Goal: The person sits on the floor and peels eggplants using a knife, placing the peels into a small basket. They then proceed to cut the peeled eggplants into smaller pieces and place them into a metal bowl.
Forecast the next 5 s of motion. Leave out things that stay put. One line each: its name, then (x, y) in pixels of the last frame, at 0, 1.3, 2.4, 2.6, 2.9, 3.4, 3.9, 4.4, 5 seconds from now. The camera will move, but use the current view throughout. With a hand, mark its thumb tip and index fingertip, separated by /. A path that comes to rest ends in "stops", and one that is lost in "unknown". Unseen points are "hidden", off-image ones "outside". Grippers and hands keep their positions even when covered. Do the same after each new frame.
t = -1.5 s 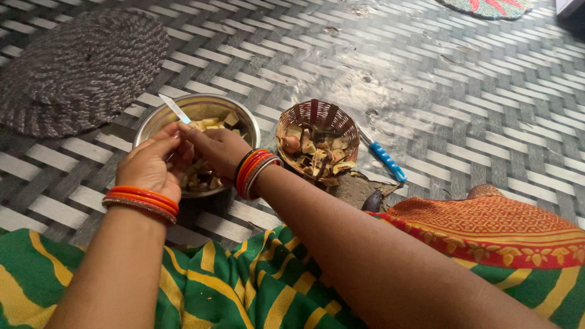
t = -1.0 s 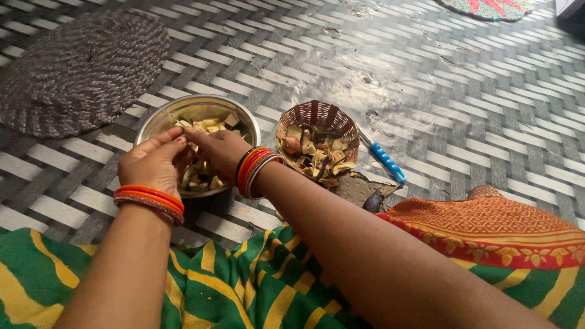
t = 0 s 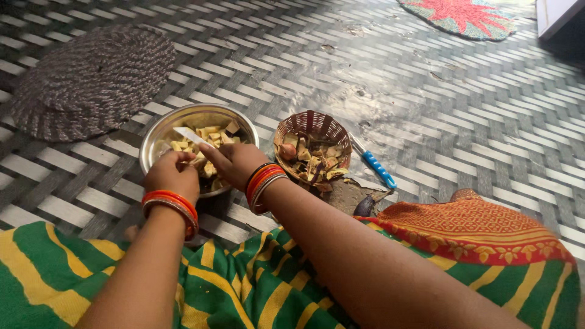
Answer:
small kitchen knife: (198, 140) (250, 155) (257, 130) (262, 129) (260, 132) (256, 133) (227, 146) (223, 151) (212, 156)
steel bowl of chopped eggplant: (199, 150) (227, 188) (235, 204) stops
purple-skinned eggplant piece: hidden hidden (227, 170) (232, 169) (228, 168) (218, 157) (226, 161) (228, 165) (221, 166)
left hand: (190, 167)/(192, 159) (219, 174)/(212, 175) (210, 157)/(215, 155) (228, 163)/(236, 162) (221, 162)/(227, 164) (206, 157)/(211, 152) (215, 166)/(219, 159) stops
right hand: (203, 148)/(219, 165) (262, 190)/(258, 182) (234, 156)/(237, 146) (236, 154)/(241, 145) (232, 157)/(238, 154) (237, 152)/(236, 161) (230, 159)/(232, 190) (225, 164)/(230, 195) (227, 169)/(222, 192)

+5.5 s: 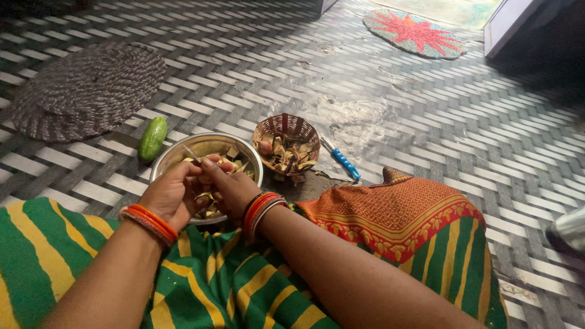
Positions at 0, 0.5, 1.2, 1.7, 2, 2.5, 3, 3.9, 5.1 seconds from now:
small kitchen knife: (195, 157) (194, 157) (216, 153) (211, 160) (207, 159) (204, 159) (199, 160) (212, 161) (197, 161)
purple-skinned eggplant piece: (198, 165) (196, 168) (190, 173) (190, 178) (191, 182) (194, 181) (195, 180) (193, 184) (196, 186)
left hand: (197, 168)/(216, 161) (198, 166)/(202, 167) (188, 161)/(189, 163) (191, 163)/(194, 163) (193, 164)/(196, 169) (195, 167)/(199, 171) (198, 173)/(204, 173) (195, 167)/(198, 172) (197, 175)/(204, 174)
right hand: (208, 161)/(196, 184) (204, 160)/(208, 186) (219, 149)/(233, 181) (201, 176)/(218, 196) (200, 173)/(222, 200) (205, 173)/(223, 199) (205, 170)/(223, 200) (202, 172)/(219, 188) (205, 170)/(216, 191)

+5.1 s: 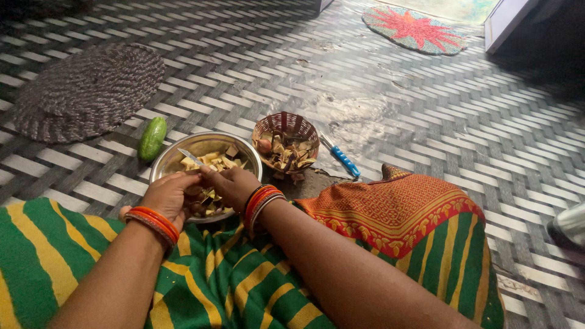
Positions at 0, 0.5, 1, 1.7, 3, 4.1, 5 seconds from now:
small kitchen knife: (196, 161) (210, 162) (207, 155) (210, 154) (204, 154) (201, 164) (215, 177)
left hand: (196, 175)/(202, 173) (192, 172)/(196, 173) (192, 171)/(198, 165) (200, 170)/(203, 163) (195, 170)/(197, 165) (202, 175)/(200, 169) (206, 197)/(196, 177)
right hand: (203, 170)/(215, 191) (218, 161)/(221, 192) (211, 162)/(214, 190) (210, 161)/(217, 191) (204, 173)/(200, 173) (205, 166)/(215, 196) (219, 167)/(227, 202)

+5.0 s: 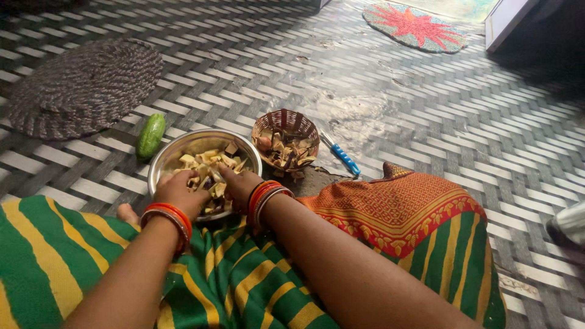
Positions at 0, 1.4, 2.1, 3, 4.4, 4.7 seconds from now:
small kitchen knife: (216, 174) (233, 140) (211, 146) (221, 144) (225, 143) (214, 147)
left hand: (206, 194)/(196, 173) (186, 170)/(183, 156) (194, 160)/(193, 161) (195, 167)/(198, 165) (195, 167)/(201, 164) (198, 168)/(206, 160)
right hand: (220, 164)/(228, 199) (220, 158)/(228, 164) (209, 178)/(208, 167) (216, 178)/(218, 173) (220, 169)/(225, 162) (209, 176)/(212, 169)

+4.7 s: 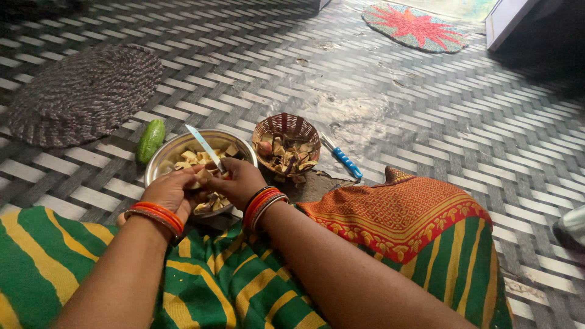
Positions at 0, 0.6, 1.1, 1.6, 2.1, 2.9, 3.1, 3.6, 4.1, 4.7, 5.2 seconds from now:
small kitchen knife: (209, 151) (226, 141) (208, 147) (225, 138) (235, 139) (235, 144) (228, 146) (225, 151) (219, 159) (213, 167) (224, 147)
steel bowl of chopped eggplant: (201, 173) (201, 173) (201, 173) (201, 173) (194, 174) (193, 177) (191, 178) (188, 180) (192, 178) stops
left hand: (194, 173)/(202, 164) (194, 174)/(197, 165) (190, 168)/(189, 159) (201, 170)/(207, 164) (178, 158)/(184, 160) (184, 159)/(189, 145) (185, 155)/(193, 138) (202, 213)/(179, 203) (197, 208)/(185, 181) (173, 179)/(179, 175) (171, 179)/(170, 172)
right hand: (205, 181)/(208, 173) (220, 168)/(223, 171) (201, 176)/(206, 171) (212, 162)/(213, 168) (222, 155)/(223, 168) (222, 161)/(226, 168) (219, 166)/(231, 172) (224, 177)/(235, 172) (223, 186)/(232, 182) (225, 190)/(230, 184) (220, 176)/(222, 175)

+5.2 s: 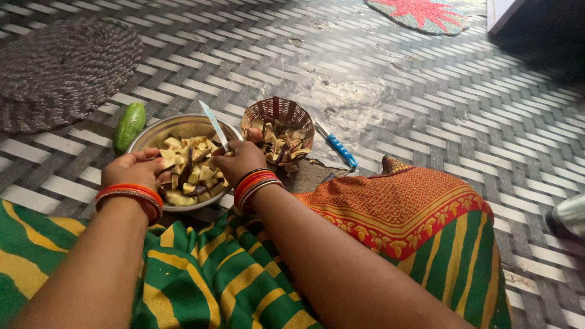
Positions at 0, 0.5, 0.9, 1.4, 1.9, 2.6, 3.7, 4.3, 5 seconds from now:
small kitchen knife: (218, 131) (221, 127) (221, 130) (227, 125) (228, 126) (230, 125) (223, 126) (219, 131) (237, 122)
left hand: (160, 162)/(160, 155) (158, 167)/(157, 152) (155, 163)/(158, 154) (209, 187)/(209, 161) (170, 162)/(164, 149) (203, 156)/(202, 139) (178, 150)/(177, 146) (159, 143)/(156, 134) (202, 181)/(194, 142)
right hand: (213, 161)/(216, 160) (213, 154)/(221, 153) (213, 155)/(223, 157) (220, 149)/(228, 149) (221, 149)/(228, 151) (223, 149)/(233, 147) (221, 152)/(228, 150) (219, 158)/(225, 155) (230, 147)/(241, 148)

